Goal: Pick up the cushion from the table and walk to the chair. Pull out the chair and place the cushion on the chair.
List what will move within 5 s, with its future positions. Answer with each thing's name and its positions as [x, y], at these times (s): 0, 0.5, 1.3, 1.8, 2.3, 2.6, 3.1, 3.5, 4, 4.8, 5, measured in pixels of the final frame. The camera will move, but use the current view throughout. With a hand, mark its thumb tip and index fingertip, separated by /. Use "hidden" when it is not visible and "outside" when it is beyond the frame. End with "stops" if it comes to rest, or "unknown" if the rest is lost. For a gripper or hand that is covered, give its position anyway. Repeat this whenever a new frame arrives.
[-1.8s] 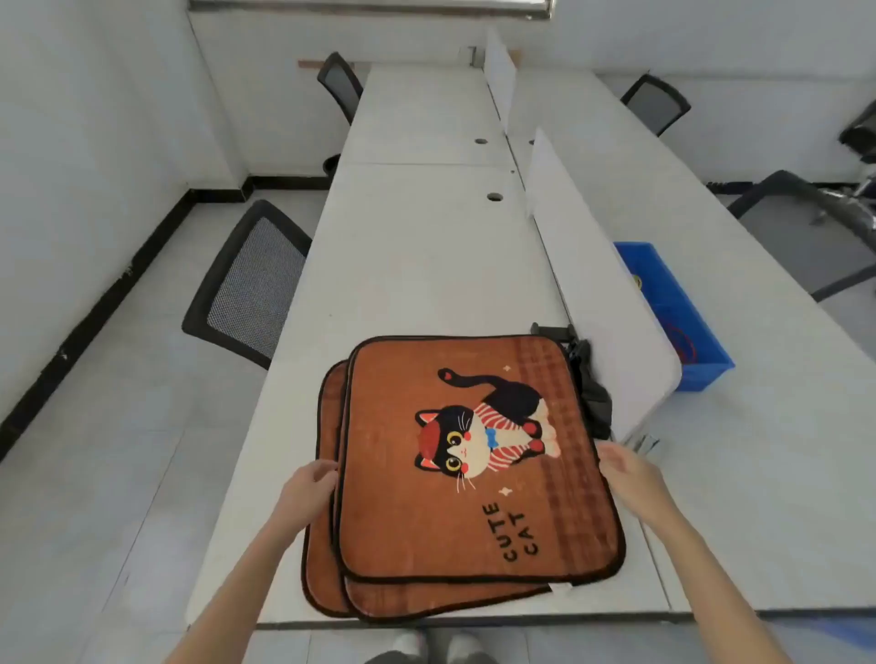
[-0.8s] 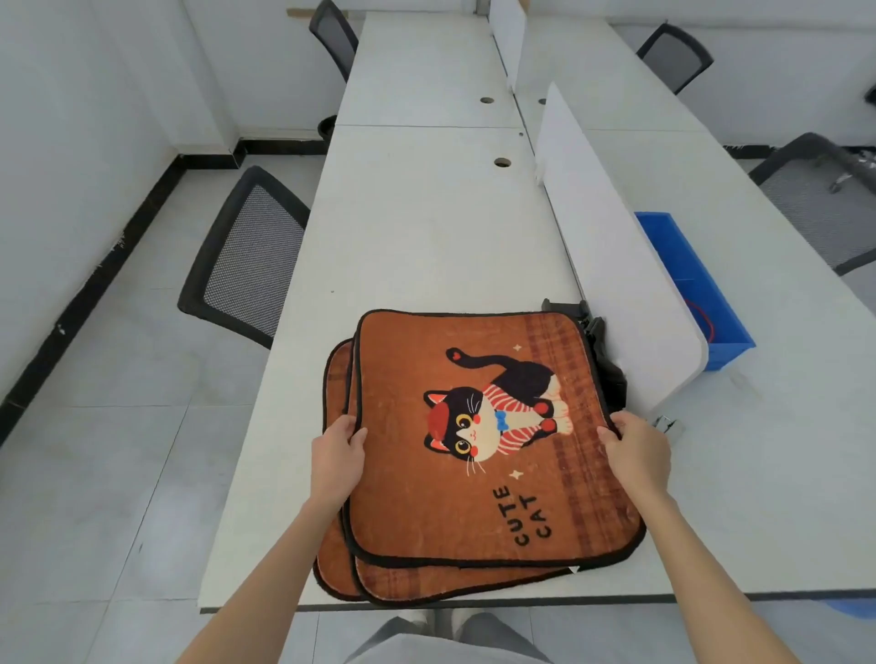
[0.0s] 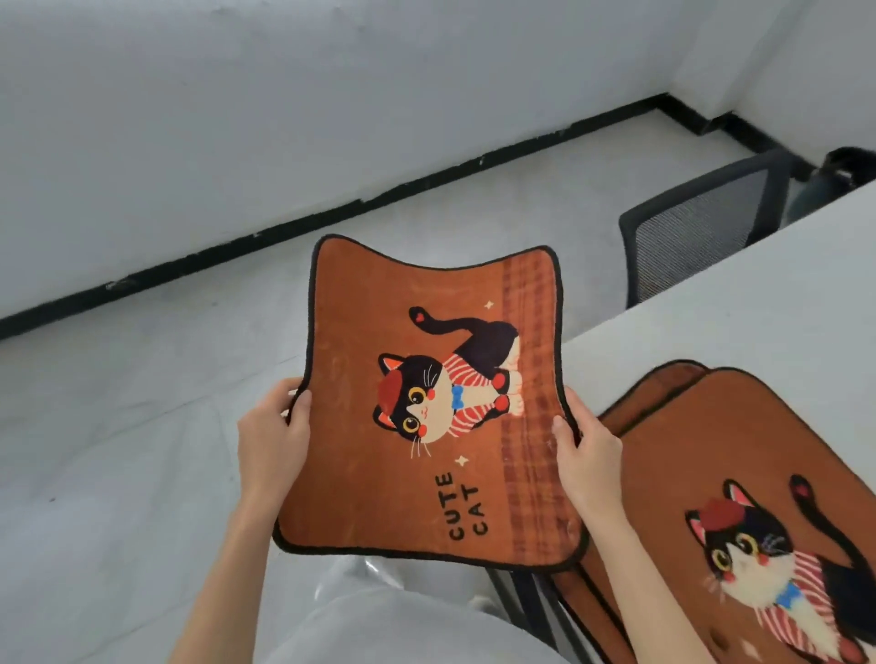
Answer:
orange cat cushion: [438, 404] [307, 266] [477, 67] [618, 39] [770, 29] [866, 21] outside outside outside stops
black mesh office chair: [842, 175] [842, 175] [842, 175] [842, 175] [842, 175] [842, 175] [842, 175] [842, 175] [842, 175] outside outside
left hand: [304, 390]/[311, 378] [227, 239]/[236, 237] [427, 39]/[432, 45] [604, 1]/[608, 8] outside/[755, 1] outside outside outside outside outside outside
right hand: [559, 414]/[557, 382] [399, 278]/[406, 261] [531, 88]/[537, 83] [649, 65]/[662, 67] [805, 51]/[818, 52] outside outside outside outside outside outside

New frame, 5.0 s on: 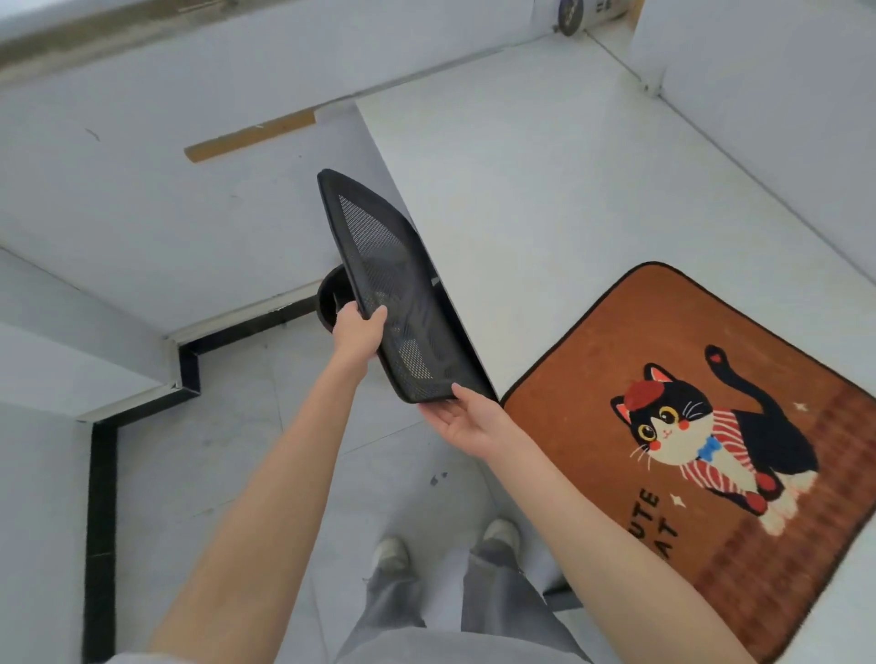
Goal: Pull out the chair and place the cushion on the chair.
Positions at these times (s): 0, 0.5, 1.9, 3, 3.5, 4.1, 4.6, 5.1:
orange cat cushion: [695, 445] [695, 445] [695, 445] [695, 445] [695, 445] [684, 439] [489, 393] [358, 453]
black mesh office chair: [400, 301] [386, 332] [266, 491] [249, 471] stops
left hand: [382, 307]/[380, 309] [363, 347]/[358, 341] [119, 453]/[126, 431] [241, 531]/[261, 512] [501, 430]/[510, 411] [569, 358]/[551, 350] [362, 389]/[358, 370] [273, 468]/[270, 454]
right hand: [445, 388]/[428, 390] [448, 434]/[433, 437] [257, 623]/[270, 610] [352, 569]/[356, 550] [778, 529]/[762, 510] [832, 491]/[839, 495] [592, 341]/[586, 324] [417, 400]/[416, 382]

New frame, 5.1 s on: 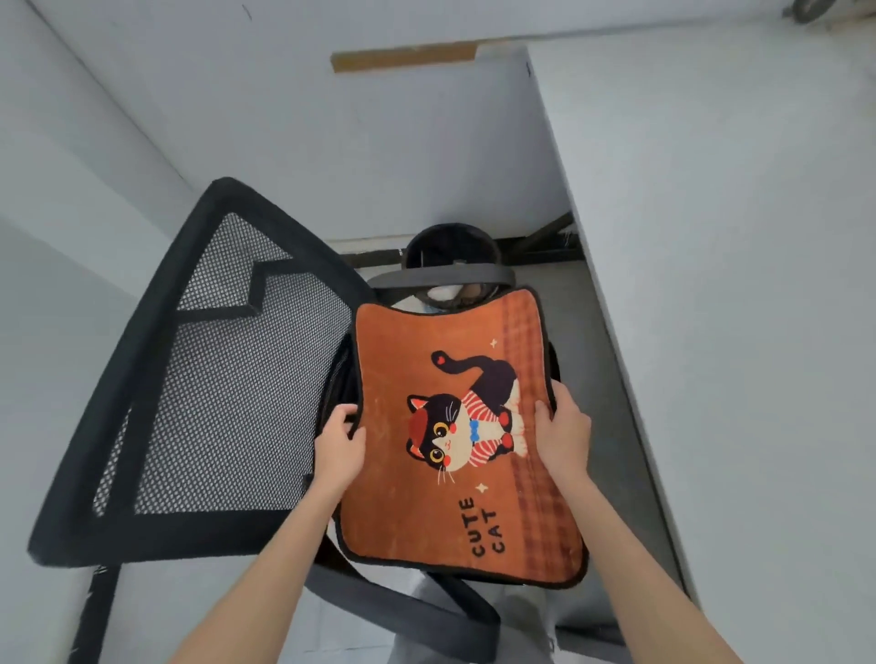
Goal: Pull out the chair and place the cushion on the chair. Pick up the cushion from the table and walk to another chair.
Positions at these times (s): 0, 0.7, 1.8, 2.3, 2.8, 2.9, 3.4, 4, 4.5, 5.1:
orange cat cushion: [454, 435] [452, 420] [456, 439] [488, 640] stops
left hand: [361, 423]/[357, 405] [363, 436]/[350, 420] [407, 483]/[405, 468] [408, 573]/[431, 557] outside outside outside unknown
right hand: [543, 398]/[541, 377] [529, 419]/[549, 406] [550, 498]/[566, 483] [626, 614]/[605, 584] outside outside outside unknown

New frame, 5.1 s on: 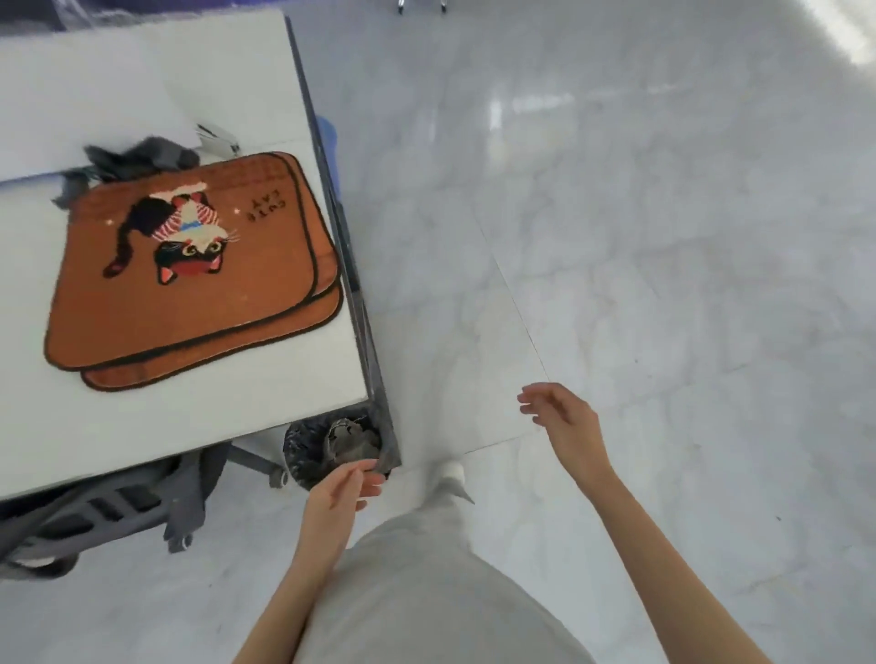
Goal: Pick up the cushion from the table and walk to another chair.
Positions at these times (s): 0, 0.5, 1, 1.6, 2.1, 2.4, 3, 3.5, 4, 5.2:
orange cat cushion: [185, 253] [185, 253] [185, 253] [209, 249] [206, 239] [192, 247] [466, 421] outside outside outside
left hand: [357, 472]/[380, 466] [355, 253]/[368, 237] [244, 266]/[239, 255] [226, 307]/[211, 335] [176, 278]/[176, 299] [202, 280]/[183, 296] [565, 425]/[558, 445] outside outside outside
right hand: [539, 405]/[522, 396] [494, 271]/[477, 270] [274, 163]/[263, 170] [234, 183]/[226, 174] [204, 167]/[216, 178] [192, 174]/[182, 191] [392, 372]/[382, 407] [363, 596]/[341, 632] outside outside

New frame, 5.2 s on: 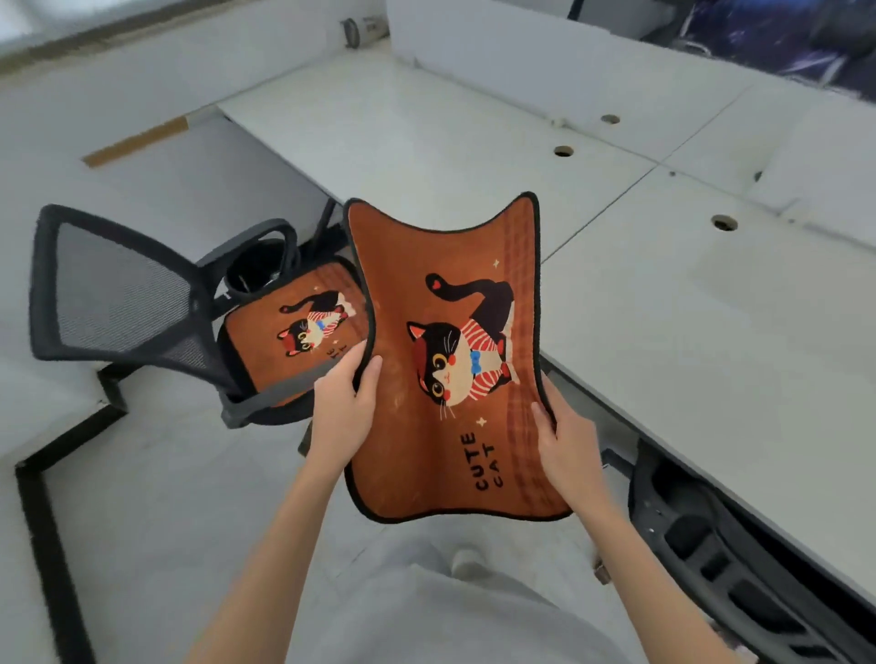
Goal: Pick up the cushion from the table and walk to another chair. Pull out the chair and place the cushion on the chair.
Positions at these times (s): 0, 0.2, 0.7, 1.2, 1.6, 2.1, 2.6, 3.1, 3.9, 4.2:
orange cat cushion: [454, 370] [526, 311] [636, 282] [630, 312] [631, 302] stops
black mesh office chair: [739, 568] [739, 568] [739, 568] [739, 568] [739, 568] outside outside outside outside outside
left hand: [376, 355]/[383, 339] [460, 258]/[470, 251] [583, 206]/[588, 208] [550, 264]/[559, 239] [697, 370]/[720, 384] [739, 557]/[764, 563] [700, 652]/[717, 629] outside outside outside
right hand: [535, 400]/[532, 365] [597, 338]/[604, 310] [718, 303]/[727, 298] [717, 369]/[730, 368] [806, 481]/[843, 481] [860, 634]/[842, 620] outside outside outside outside

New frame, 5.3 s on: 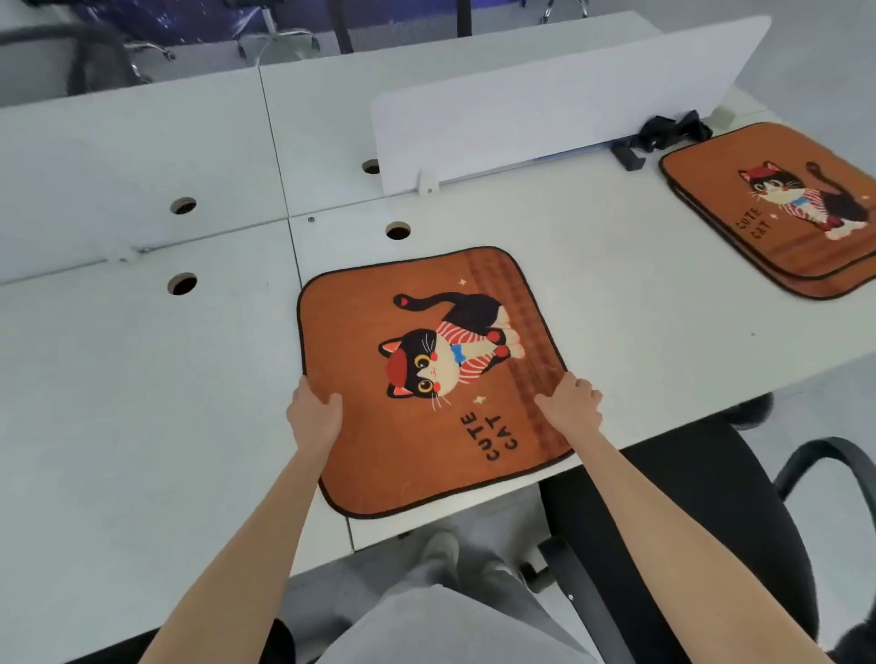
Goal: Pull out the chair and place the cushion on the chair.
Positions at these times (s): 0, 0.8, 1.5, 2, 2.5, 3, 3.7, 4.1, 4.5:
orange cat cushion: [431, 370] [587, 393] [781, 577] [702, 535] [672, 524] [693, 526] [669, 522] [657, 522] [660, 523]
left hand: [333, 394]/[315, 378] [492, 350]/[496, 348] [747, 539]/[762, 522] [668, 555]/[657, 523] [618, 446]/[606, 444] [654, 469]/[654, 471] [605, 548]/[604, 555] [580, 509]/[573, 510] [578, 517]/[571, 516]
right hand: [540, 394]/[568, 378] [700, 485]/[692, 480] outside [795, 594]/[802, 587] [738, 617]/[769, 631] [803, 591]/[815, 583] [725, 546]/[735, 518] [613, 605]/[639, 562] [624, 613]/[639, 572]

